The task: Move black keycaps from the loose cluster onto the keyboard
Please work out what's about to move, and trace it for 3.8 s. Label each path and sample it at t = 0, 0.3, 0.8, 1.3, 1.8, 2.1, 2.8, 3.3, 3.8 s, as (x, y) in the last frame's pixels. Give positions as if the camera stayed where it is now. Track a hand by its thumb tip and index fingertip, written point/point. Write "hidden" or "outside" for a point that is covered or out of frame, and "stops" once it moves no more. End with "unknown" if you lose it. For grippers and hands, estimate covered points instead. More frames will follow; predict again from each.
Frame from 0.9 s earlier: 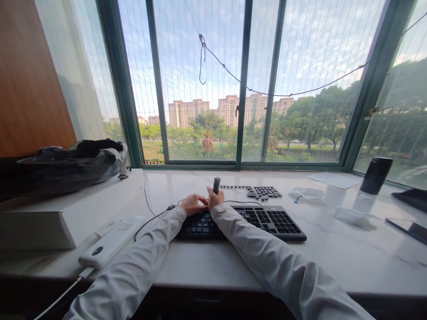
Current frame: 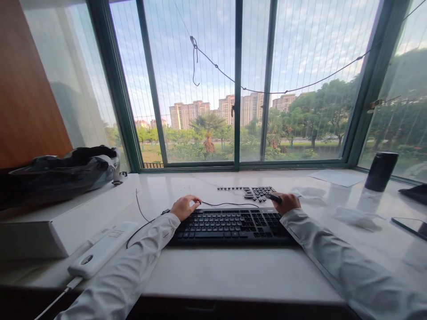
black keycap: (199, 202) (200, 201) (200, 193) (209, 190) (215, 189) stops
left hand: (199, 204)/(201, 201) (200, 204)/(200, 202) (202, 194)/(199, 192) (212, 189)/(213, 183) (214, 190)/(216, 184) (215, 190)/(216, 184) (215, 190)/(217, 185) (211, 185)/(210, 181) (202, 210)/(202, 208)
right hand: (270, 196)/(269, 195) (273, 195)/(273, 194) (273, 194)/(272, 195) (273, 194)/(273, 196) (273, 195)/(272, 196) (273, 195)/(272, 196) (274, 194)/(272, 196) (277, 192)/(275, 192) (279, 196)/(275, 193)

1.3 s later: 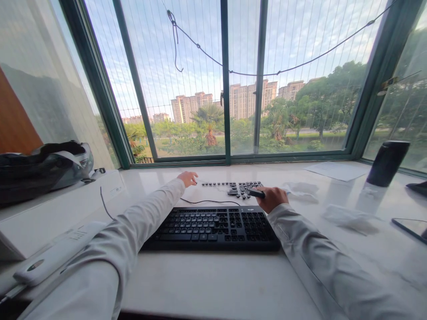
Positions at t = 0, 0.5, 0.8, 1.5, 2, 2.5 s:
black keycap: (190, 187) (201, 185) stops
left hand: (196, 185)/(198, 178) (199, 186)/(201, 179) (200, 186)/(202, 179) (200, 185)/(202, 180) (193, 181)/(193, 177) (175, 209)/(178, 206)

